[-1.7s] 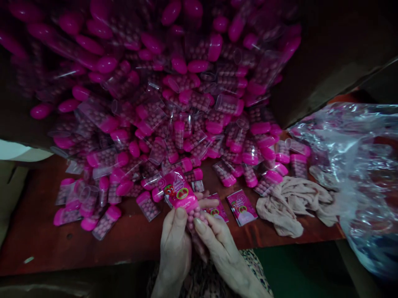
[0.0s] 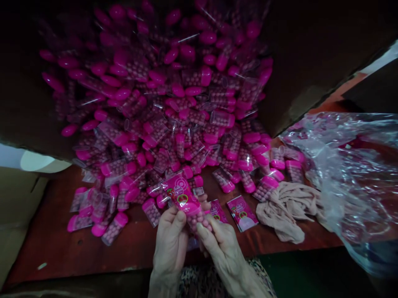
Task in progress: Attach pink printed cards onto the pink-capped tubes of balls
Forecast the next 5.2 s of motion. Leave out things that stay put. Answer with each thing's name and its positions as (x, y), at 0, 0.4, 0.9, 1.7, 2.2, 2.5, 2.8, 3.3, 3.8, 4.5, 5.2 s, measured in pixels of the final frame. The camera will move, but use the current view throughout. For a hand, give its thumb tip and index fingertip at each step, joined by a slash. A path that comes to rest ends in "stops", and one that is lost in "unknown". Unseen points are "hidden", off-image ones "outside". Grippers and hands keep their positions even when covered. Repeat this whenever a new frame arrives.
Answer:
pink-capped tube of balls: (196, 219) (198, 220) (191, 220) (193, 224) (192, 216) (193, 218) (191, 220) (189, 226) (189, 222) (191, 220) (194, 219)
pink printed card: (180, 193) (181, 196) (176, 198) (178, 205) (183, 196) (182, 197) (180, 200) (177, 207) (167, 205) (175, 209) (175, 207)
left hand: (184, 210)/(194, 204) (190, 214)/(198, 209) (181, 219)/(189, 209) (193, 221)/(196, 216) (183, 209)/(188, 206) (183, 212)/(188, 209) (174, 207)/(189, 209) (171, 218)/(187, 209) (172, 207)/(172, 207) (168, 201)/(165, 202) (168, 207)/(164, 195)
right hand: (198, 221)/(202, 241) (199, 226)/(204, 245) (194, 227)/(197, 243) (195, 230)/(198, 246) (198, 220)/(197, 240) (195, 222)/(197, 240) (195, 219)/(195, 238) (192, 227)/(196, 250) (189, 231)/(187, 212) (192, 229)/(186, 210) (194, 224)/(190, 207)

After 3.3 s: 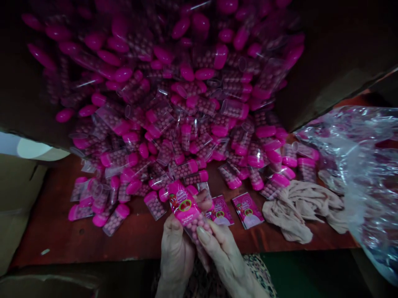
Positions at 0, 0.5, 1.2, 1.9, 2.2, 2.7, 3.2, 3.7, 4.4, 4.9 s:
pink-capped tube of balls: (195, 224) (193, 218) (196, 217) (198, 215) (199, 215) (200, 214) (189, 213) (191, 214) (189, 214) (197, 213)
pink printed card: (182, 203) (171, 201) (180, 204) (180, 202) (177, 201) (181, 201) (178, 189) (181, 189) (179, 192) (184, 193)
left hand: (176, 216)/(192, 206) (176, 203)/(177, 202) (172, 197)/(169, 197) (173, 203)/(168, 190) (186, 207)/(186, 207) (192, 211)/(190, 208) (180, 207)/(188, 211) (181, 210)/(191, 219) (180, 209)/(188, 209) (186, 213)/(195, 209)
right hand: (198, 226)/(201, 248) (194, 228)/(192, 207) (197, 227)/(191, 206) (199, 221)/(194, 203) (196, 223)/(199, 205) (198, 221)/(196, 222) (195, 213)/(191, 216) (199, 210)/(194, 216) (195, 213)/(191, 218) (199, 216)/(194, 218)

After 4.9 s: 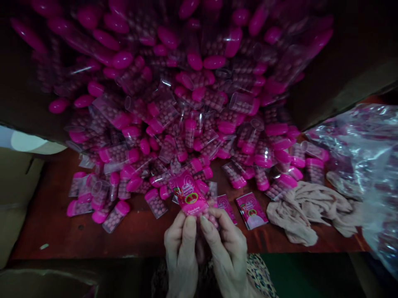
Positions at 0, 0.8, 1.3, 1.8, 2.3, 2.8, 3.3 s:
pink-capped tube of balls: (201, 215) (202, 229) (196, 225) (199, 220) (195, 219) (191, 220) (192, 219)
pink printed card: (187, 193) (178, 191) (180, 196) (182, 193) (176, 193) (173, 196) (174, 195)
right hand: (203, 218)/(198, 220) (206, 219)/(191, 222) (202, 222)/(196, 228) (198, 229)/(192, 233) (195, 229)/(192, 238) (191, 230)/(191, 244) (194, 230)/(192, 241)

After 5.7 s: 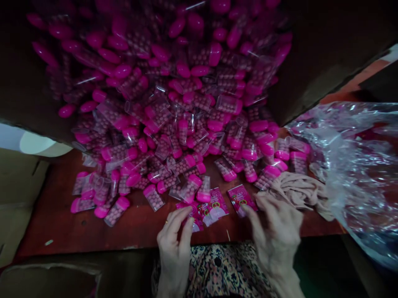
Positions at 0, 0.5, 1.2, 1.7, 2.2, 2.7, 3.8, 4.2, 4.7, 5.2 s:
pink-capped tube of balls: (192, 187) (192, 187) (192, 187) (192, 187) (192, 187) (192, 187) (192, 187) (192, 187) (191, 185) (207, 195)
pink printed card: (204, 213) (208, 213) (201, 213) (211, 206) (241, 198) (218, 205) (183, 204) (165, 204) (170, 202) (169, 193)
pink printed card: (192, 218) (198, 218) (199, 218) (199, 206) (203, 212) (198, 214) (193, 218) stops
left hand: (189, 218)/(192, 208) (203, 222)/(208, 210) (203, 223)/(207, 220) (207, 207)/(207, 203) (204, 217)/(197, 207) (199, 217)/(194, 204) (185, 200)/(180, 200) (162, 194)/(159, 195) (166, 192)/(164, 194) (164, 184)/(162, 188)
right hand: (248, 203)/(254, 194) (217, 213)/(212, 204) (231, 217)/(222, 208) (215, 219)/(218, 205) (238, 205)/(242, 201) (219, 211)/(220, 210) (197, 207)/(195, 222) (188, 195)/(187, 185) (188, 182)/(192, 172) (208, 200)/(212, 178)

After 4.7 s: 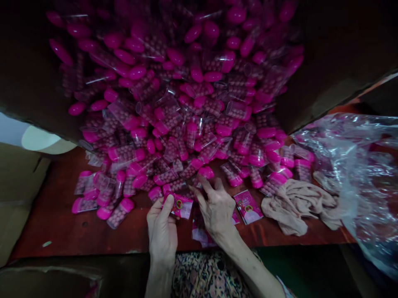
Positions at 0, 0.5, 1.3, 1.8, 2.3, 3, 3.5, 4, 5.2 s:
pink-capped tube of balls: (198, 189) (217, 200) (206, 209) (203, 211) (204, 206) (206, 195) (206, 190) (206, 191) (203, 196)
pink printed card: (179, 205) (179, 197) (187, 194) (187, 191) (187, 183) (191, 173) (191, 173) (195, 174) (191, 175)
left hand: (174, 195)/(172, 197) (172, 187)/(170, 191) (181, 185)/(177, 189) (184, 184)/(180, 186) (195, 187)/(188, 186) (203, 186)/(198, 184) (205, 181)/(204, 176) (208, 186)/(203, 179) (201, 190)/(203, 192)
right hand: (195, 185)/(198, 176) (218, 205)/(223, 183) (209, 217)/(208, 195) (205, 219)/(205, 204) (206, 214)/(204, 201) (208, 203)/(204, 194) (210, 196)/(205, 186) (212, 198)/(206, 188) (205, 202)/(200, 197)

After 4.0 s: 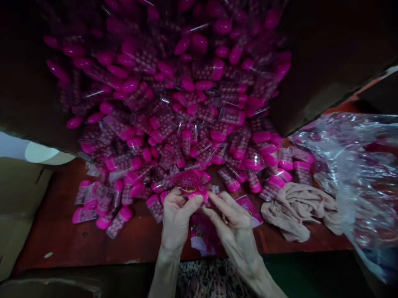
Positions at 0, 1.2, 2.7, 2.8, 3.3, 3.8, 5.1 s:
pink-capped tube of balls: (201, 199) (198, 205) (192, 210) (191, 210) (191, 212) (190, 212) (196, 220)
pink printed card: (189, 183) (186, 184) (174, 192) (174, 192) (174, 193) (177, 197) (184, 201)
left hand: (202, 195)/(197, 188) (195, 199)/(198, 200) (182, 199)/(194, 201) (179, 201)/(192, 201) (181, 203)/(188, 202) (188, 203)/(194, 204) (192, 212)/(192, 223)
right hand: (207, 206)/(200, 196) (200, 210)/(195, 205) (191, 216)/(186, 218) (191, 216)/(187, 222) (190, 218)/(187, 223) (189, 218)/(185, 222) (185, 226)/(190, 227)

